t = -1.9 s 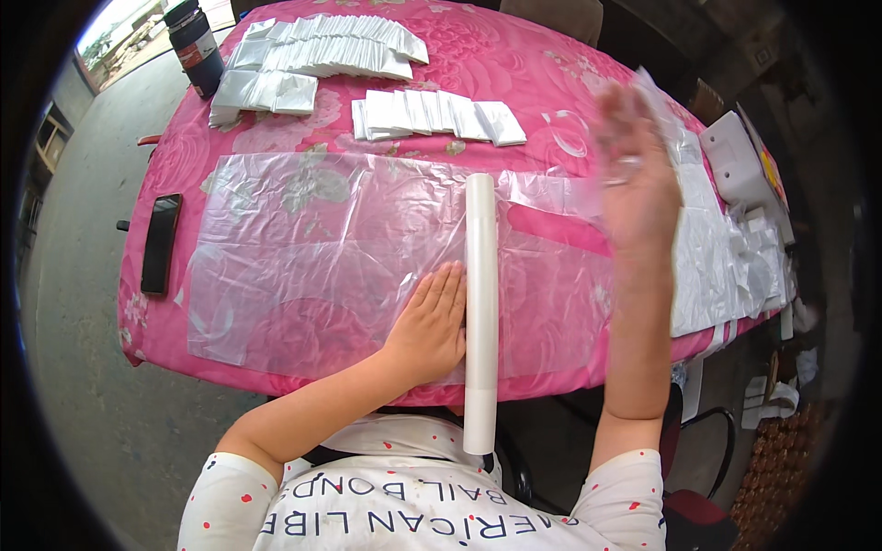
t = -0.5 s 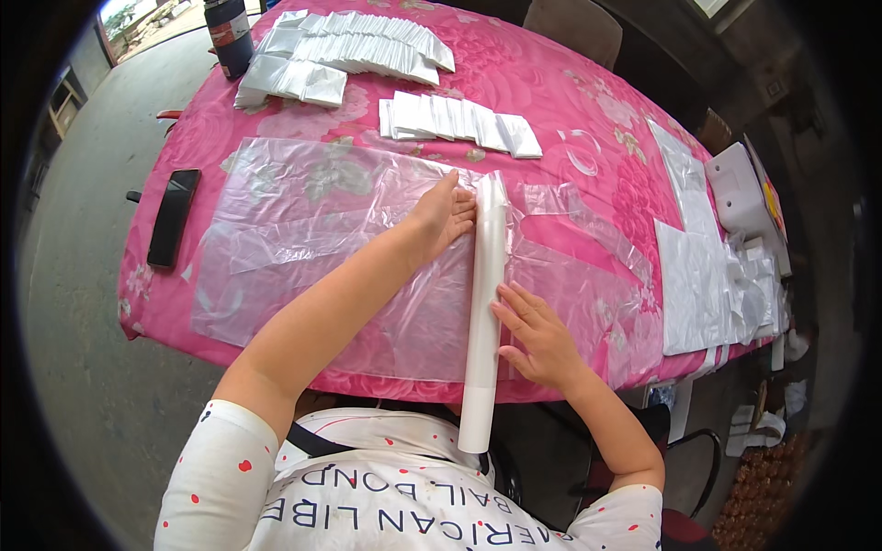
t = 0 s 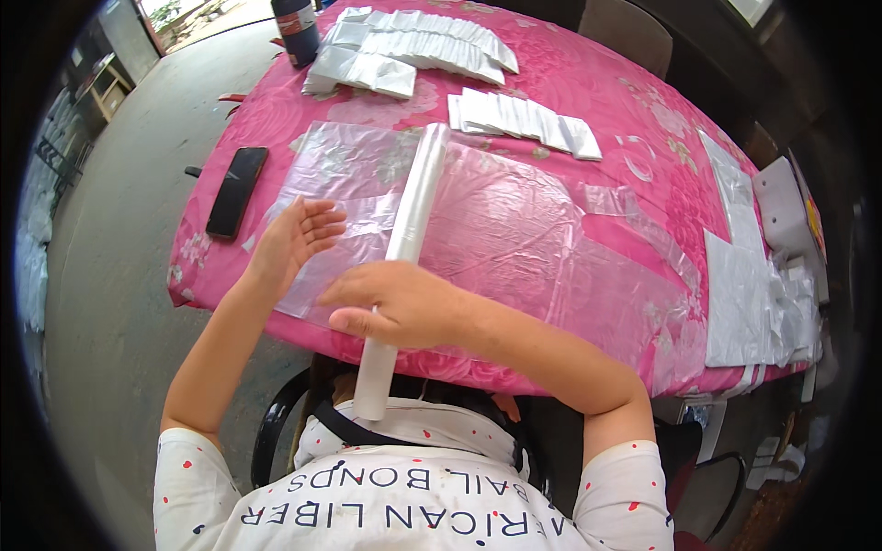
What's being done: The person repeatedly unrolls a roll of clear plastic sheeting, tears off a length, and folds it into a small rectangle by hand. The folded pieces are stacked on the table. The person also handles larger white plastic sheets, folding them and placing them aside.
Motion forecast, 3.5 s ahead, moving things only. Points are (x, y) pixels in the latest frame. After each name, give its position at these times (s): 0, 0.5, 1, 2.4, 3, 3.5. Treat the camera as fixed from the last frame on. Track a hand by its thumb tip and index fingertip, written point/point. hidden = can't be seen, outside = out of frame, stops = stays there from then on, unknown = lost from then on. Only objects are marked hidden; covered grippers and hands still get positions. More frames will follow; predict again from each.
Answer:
white rolling tube: (401, 262) (303, 229) (291, 243) (356, 305) (363, 317) (347, 383)
clear plastic bag: (361, 220) (304, 215) (290, 215) (368, 281) (375, 286) (519, 247)
left hand: (298, 194)/(331, 204) (287, 341)/(253, 299) (228, 379)/(318, 357) (315, 366)/(341, 388) (319, 379)/(344, 396) (297, 428)/(310, 418)
right hand: (333, 319)/(332, 301) (267, 247)/(270, 215) (280, 187)/(283, 182) (471, 184)/(468, 182) (424, 211)/(425, 219) (588, 172)/(588, 177)

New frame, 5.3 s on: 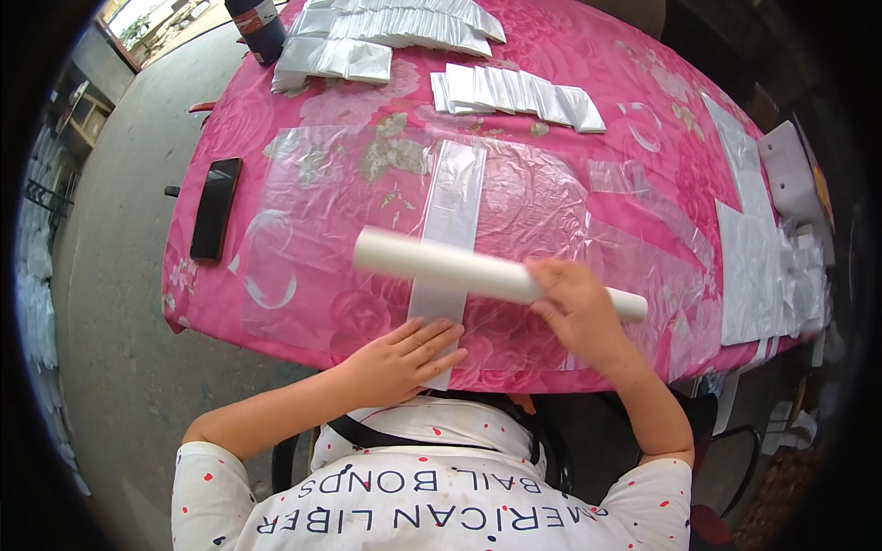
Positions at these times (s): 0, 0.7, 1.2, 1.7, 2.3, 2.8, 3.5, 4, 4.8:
white rolling tube: (499, 278) (459, 170) (453, 235) (439, 179) (433, 162) stops
clear plastic bag: (446, 245) (443, 268) (443, 272) (447, 263) (446, 282) (446, 285) (451, 235) (451, 238) (448, 291)
left hand: (426, 385)/(461, 354) (425, 393)/(453, 367) (416, 385)/(446, 363) (419, 386)/(450, 366) (423, 376)/(452, 354) (426, 326)/(438, 285) (453, 325)/(444, 264) (427, 286)/(443, 252) (420, 334)/(438, 309)
right hand: (541, 302)/(535, 260) (484, 211)/(464, 181) (479, 325)/(448, 292) (492, 178)/(471, 153) (474, 338)/(442, 311) (472, 312)/(460, 294) (465, 273)/(474, 256) (473, 261)/(450, 234) (467, 323)/(448, 310)

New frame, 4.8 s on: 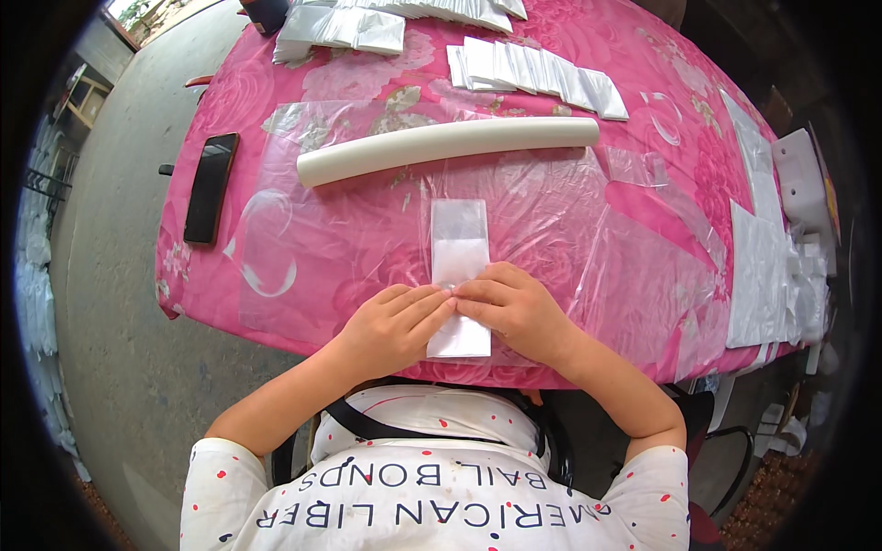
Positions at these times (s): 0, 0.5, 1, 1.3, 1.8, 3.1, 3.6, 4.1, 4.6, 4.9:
white rolling tube: (445, 141) (445, 141) (445, 141) (445, 141) (445, 141) (445, 141) (445, 141) (447, 146) (573, 225) (556, 286)
clear plastic bag: (460, 280) (459, 243) (459, 238) (459, 234) (465, 239) (380, 383) (610, 87) (625, 105) stops
clear plastic bag: (507, 241) (507, 241) (507, 241) (507, 241) (507, 241) (507, 241) (507, 241) (507, 241) (473, 232) (484, 251)
left hand: (429, 324)/(450, 300) (439, 271)/(423, 215) (435, 261)/(435, 210) (487, 286)/(469, 216) (496, 302)/(456, 209) (378, 385)/(381, 374) (339, 309)/(339, 288) (313, 236)/(313, 215) (339, 231)/(313, 170) (318, 236)/(301, 171)
right hand: (479, 314)/(461, 300) (477, 255)/(483, 262) (469, 241)/(482, 260) (471, 239)/(488, 261) (481, 268)/(501, 264) (421, 363)/(410, 354) (620, 96)/(618, 97) (511, 155)/(508, 104) (582, 291)/(623, 219) (537, 335)/(581, 272)

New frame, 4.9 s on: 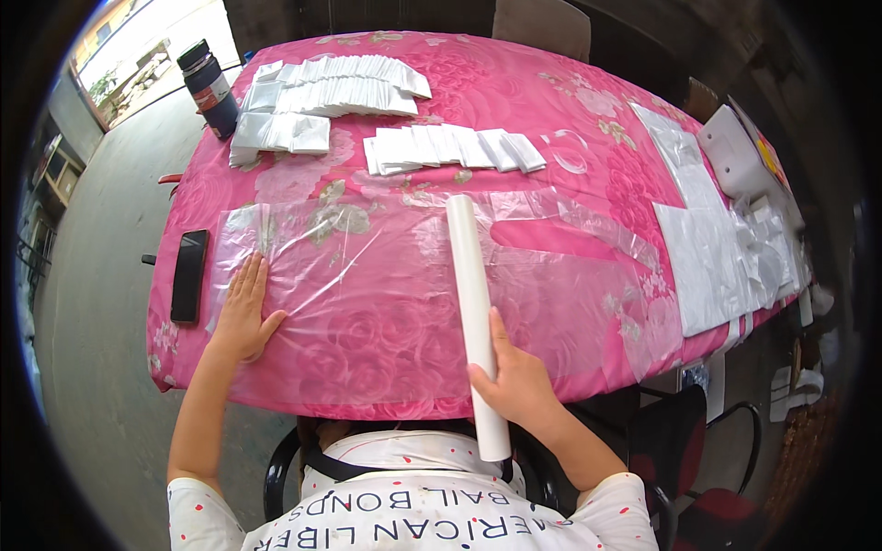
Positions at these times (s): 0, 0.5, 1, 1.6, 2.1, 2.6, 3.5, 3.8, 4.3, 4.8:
white rolling tube: (478, 324) (435, 327) (458, 327) (492, 326) (479, 327) stops
clear plastic bag: (400, 303) (457, 296) (425, 287) (426, 295) (373, 300) (364, 301) (362, 287) (362, 291) (352, 285) (357, 291)
left hand: (281, 314)/(261, 260) (408, 388)/(408, 316) unknown
right hand: (472, 368)/(501, 308) (568, 322)/(589, 281) (656, 299)/(658, 299) (436, 448)/(435, 407) (474, 436)/(489, 424) (475, 435)/(486, 429) (507, 195)/(491, 199) (459, 164)/(445, 154) (253, 330)/(255, 282) (485, 342)/(480, 300)

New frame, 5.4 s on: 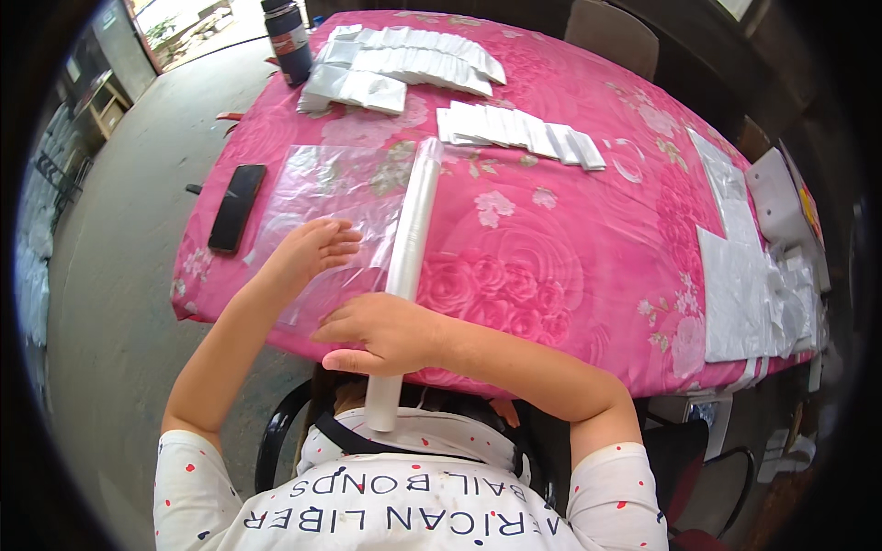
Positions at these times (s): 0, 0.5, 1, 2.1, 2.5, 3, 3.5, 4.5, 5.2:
white rolling tube: (402, 282) (308, 251) (390, 317) (401, 284) (388, 334) (386, 340) (366, 378) (470, 297) (582, 240)
clear plastic bag: (351, 241) (300, 230) (402, 290) (413, 261) (407, 307) (401, 314) (460, 281) (473, 257) (470, 258)
left hand: (332, 227)/(349, 227) (306, 372)/(270, 311) (313, 398)/(296, 342) (373, 361)/(377, 342) (344, 390)/(371, 395) (343, 408)/(361, 400) (321, 422)/(339, 422) (438, 380)/(464, 339) (431, 406)/(471, 347)
right hand: (335, 356)/(329, 334) (296, 296)/(291, 253) (347, 341)/(352, 300) (404, 223)/(415, 217) (485, 199)/(488, 196) (463, 235)/(463, 241) (537, 199)/(536, 203) (508, 184)/(508, 187) (568, 255)/(574, 220)

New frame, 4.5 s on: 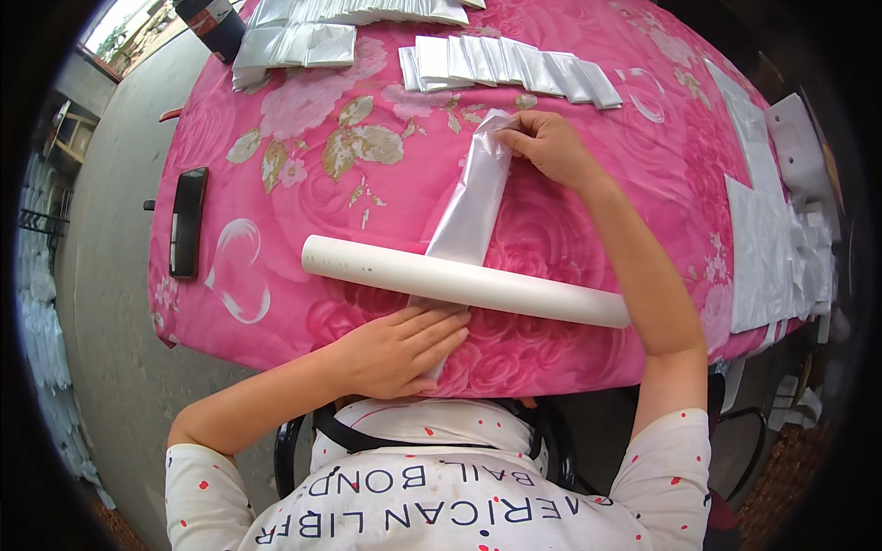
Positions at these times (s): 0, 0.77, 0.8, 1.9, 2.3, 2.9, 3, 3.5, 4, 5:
white rolling tube: (464, 284) (598, 200) (604, 202) (489, 139) (488, 150) stops
clear plastic bag: (463, 234) (459, 240) (461, 239) (465, 265) (464, 280) (472, 254) (472, 235) (472, 234) (470, 234) (463, 275)
left hand: (437, 386)/(462, 338) (434, 412)/(471, 345) (433, 405)/(472, 339) (428, 393)/(467, 374) (430, 396)/(465, 382) (441, 302)/(444, 255) (438, 287)/(431, 234) (469, 329)/(466, 265) (444, 298)/(454, 283) (444, 294)/(422, 235)
right hand: (499, 133)/(501, 135) (582, 220)/(589, 177) (586, 220)/(593, 178) (495, 186)/(474, 149) (483, 336)/(455, 308) (490, 287)/(485, 282) (491, 274)/(488, 276) (483, 282)/(494, 234) (512, 260)/(482, 234) (484, 284)/(491, 296)

